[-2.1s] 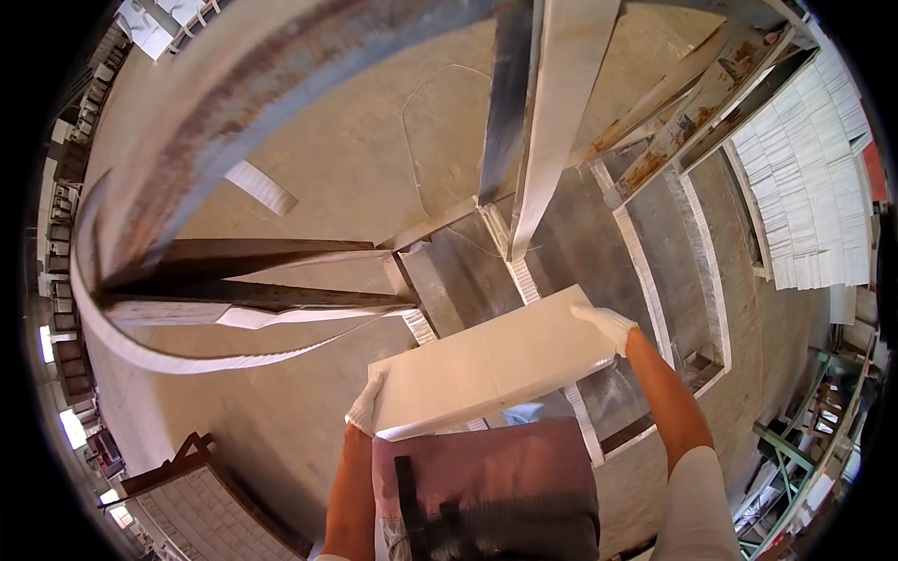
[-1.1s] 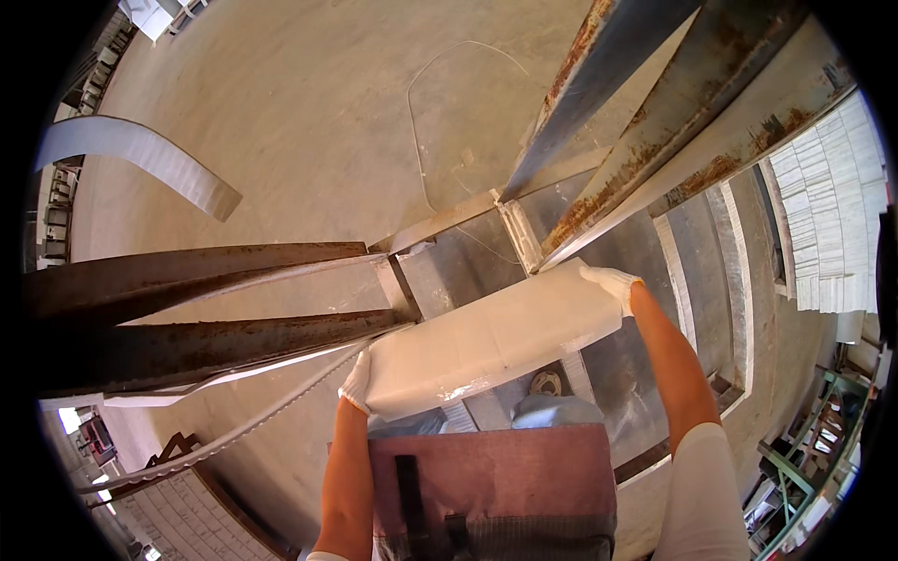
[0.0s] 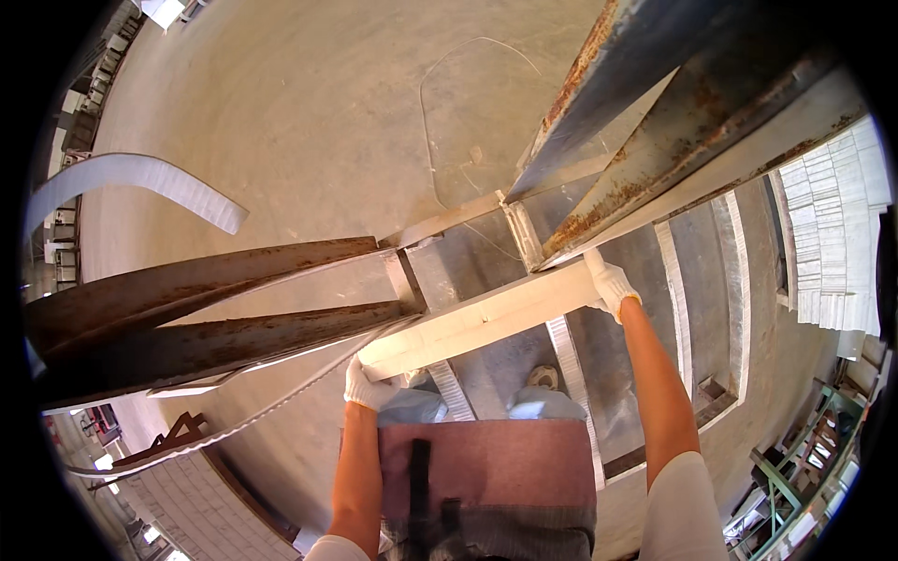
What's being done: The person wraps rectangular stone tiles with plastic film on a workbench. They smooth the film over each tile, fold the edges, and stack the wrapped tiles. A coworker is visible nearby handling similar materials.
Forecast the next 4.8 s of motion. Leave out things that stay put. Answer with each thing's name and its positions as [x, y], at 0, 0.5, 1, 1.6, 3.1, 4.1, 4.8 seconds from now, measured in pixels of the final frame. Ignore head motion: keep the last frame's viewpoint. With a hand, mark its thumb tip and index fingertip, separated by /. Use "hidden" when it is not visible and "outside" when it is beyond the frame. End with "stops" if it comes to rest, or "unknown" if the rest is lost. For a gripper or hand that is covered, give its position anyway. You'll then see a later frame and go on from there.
left hand: [369, 348]/[385, 342] [355, 355]/[378, 347] [349, 354]/[366, 353] [341, 366]/[357, 366] [306, 476]/[311, 468] outside outside/[598, 553]
right hand: [587, 244]/[582, 266] [591, 253]/[587, 271] [590, 256]/[582, 271] [616, 353]/[607, 353] outside outside outside

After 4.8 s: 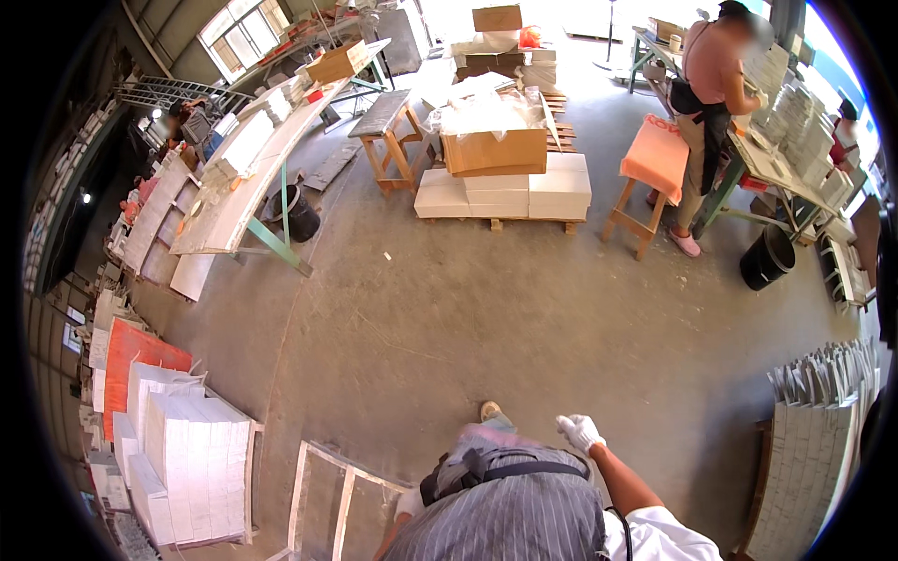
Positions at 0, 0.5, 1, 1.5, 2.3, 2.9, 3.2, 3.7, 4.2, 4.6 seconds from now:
clear plastic film sheet: hidden hidden hidden hidden [445, 133] [440, 134] [440, 133] [445, 131] [446, 117] [445, 113]
left hand: [427, 496]/[422, 493] [402, 322]/[409, 335] [403, 314]/[397, 319] [433, 144]/[418, 135] [400, 128]/[399, 128] [391, 129]/[389, 128] [392, 127]/[390, 127] [397, 144]/[416, 151] [432, 120]/[436, 121] [418, 113]/[423, 116]
right hand: [558, 419]/[559, 431] [496, 315]/[500, 320] [509, 213]/[512, 215] [492, 175]/[500, 183] [483, 143]/[480, 145] [479, 144]/[479, 150] [482, 144]/[481, 149] [477, 136]/[474, 141] [464, 119]/[460, 123] [454, 113]/[451, 118]

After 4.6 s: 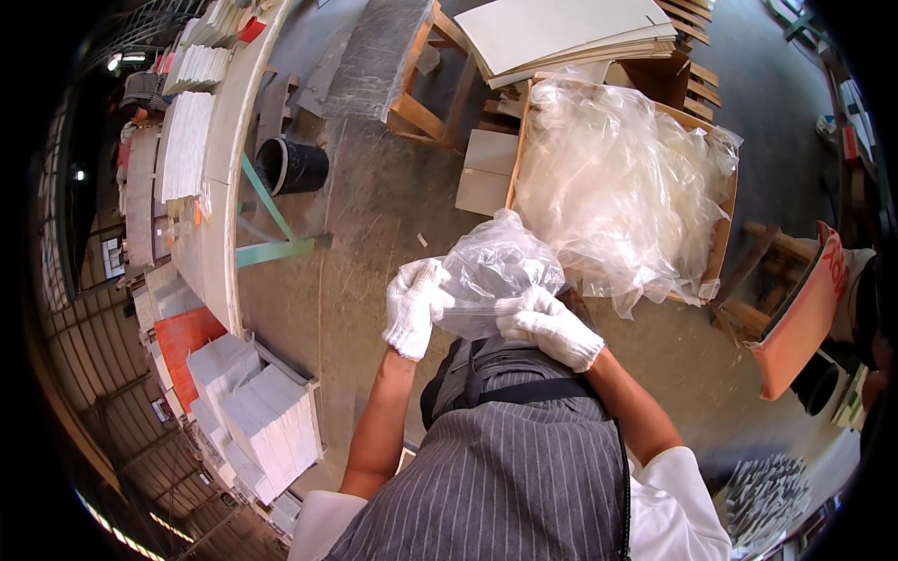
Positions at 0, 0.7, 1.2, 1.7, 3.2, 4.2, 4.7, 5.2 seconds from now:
clear plastic film sheet: [498, 269] [401, 304] [259, 306] [233, 268] [237, 143] [235, 130] stops
left hand: [427, 262]/[440, 269] [337, 306]/[349, 316] [205, 269]/[219, 273] [193, 237]/[203, 238] [209, 130]/[211, 131] [231, 144]/[226, 138] stops
right hand: [521, 316]/[513, 308] [438, 266]/[436, 276] [265, 218]/[269, 235] [234, 181]/[232, 194] [252, 89]/[251, 97] [247, 101]/[245, 91] [237, 137]/[231, 132] [246, 83]/[240, 74]

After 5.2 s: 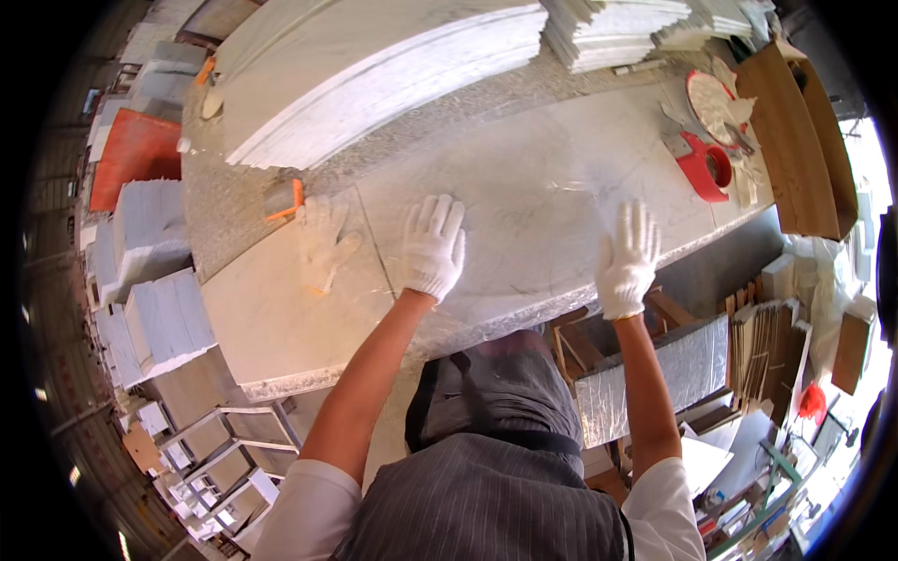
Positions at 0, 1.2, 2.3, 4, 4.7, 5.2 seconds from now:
clear plastic film sheet: [505, 224] [479, 241] [410, 191] [422, 193] [465, 247] [498, 243]
left hand: [462, 232]/[459, 204] [395, 340]/[374, 312] [188, 206]/[199, 203] [269, 232]/[269, 240] [374, 289]/[384, 277] [405, 392]/[427, 382]
right hand: [609, 234]/[626, 202] [611, 262]/[641, 235] outside/[680, 32] [624, 137]/[605, 123] [601, 282]/[592, 288] [614, 303]/[608, 308]

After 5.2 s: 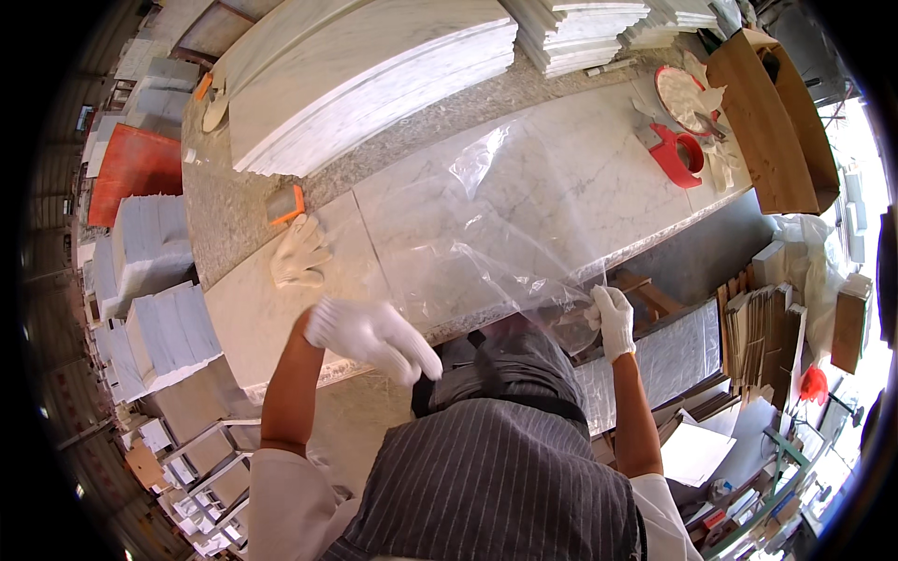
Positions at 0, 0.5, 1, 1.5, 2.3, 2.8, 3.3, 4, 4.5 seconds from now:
clear plastic film sheet: [484, 238] [493, 248] [486, 253] [473, 226] [472, 230] [465, 227] [482, 230] [473, 236] [468, 239]
left hand: [402, 367]/[421, 360] [433, 291]/[431, 278] [439, 336]/[455, 333] [514, 295]/[516, 259] [439, 281]/[424, 249] [437, 279]/[422, 248] [435, 279]/[420, 250] [466, 279]/[448, 249] [360, 244]/[339, 220]
right hand: [598, 288]/[592, 294] [594, 294]/[589, 300] [593, 297]/[587, 305] [618, 281]/[629, 268] [475, 214]/[474, 181] [488, 195]/[489, 162] [582, 221]/[588, 191] [572, 219]/[584, 195] [573, 218]/[592, 190]

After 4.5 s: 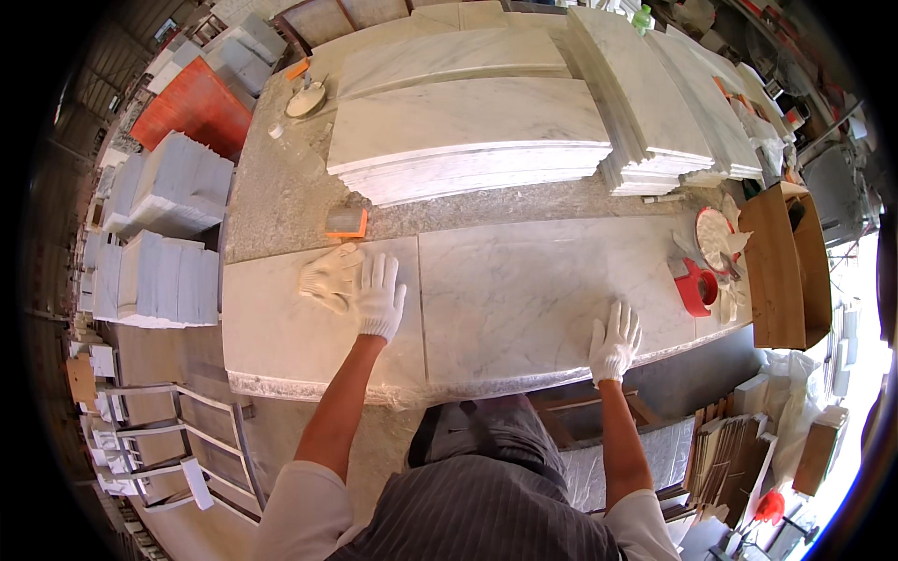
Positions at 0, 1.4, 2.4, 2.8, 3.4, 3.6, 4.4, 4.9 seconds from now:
clear plastic film sheet: [505, 316] [483, 373] [546, 354] [581, 387] [545, 374] [542, 376] [584, 354] [589, 334]
white marble tile: [467, 115] [467, 115] [467, 115] [467, 115] [477, 116] [484, 118] [478, 125] [463, 148]
left hand: [404, 287]/[393, 258] [354, 378]/[352, 372] [482, 383]/[489, 354] [413, 208]/[404, 174] [450, 114]/[444, 91] [457, 109]/[447, 89] [456, 169]/[477, 183] [427, 187]/[451, 187]
right hand: [596, 322]/[619, 302] [626, 339]/[622, 332] [667, 344]/[659, 338] [680, 360]/[677, 359] [600, 335]/[601, 336] [601, 333]/[601, 335] [618, 322]/[612, 325] [626, 309]/[622, 309]

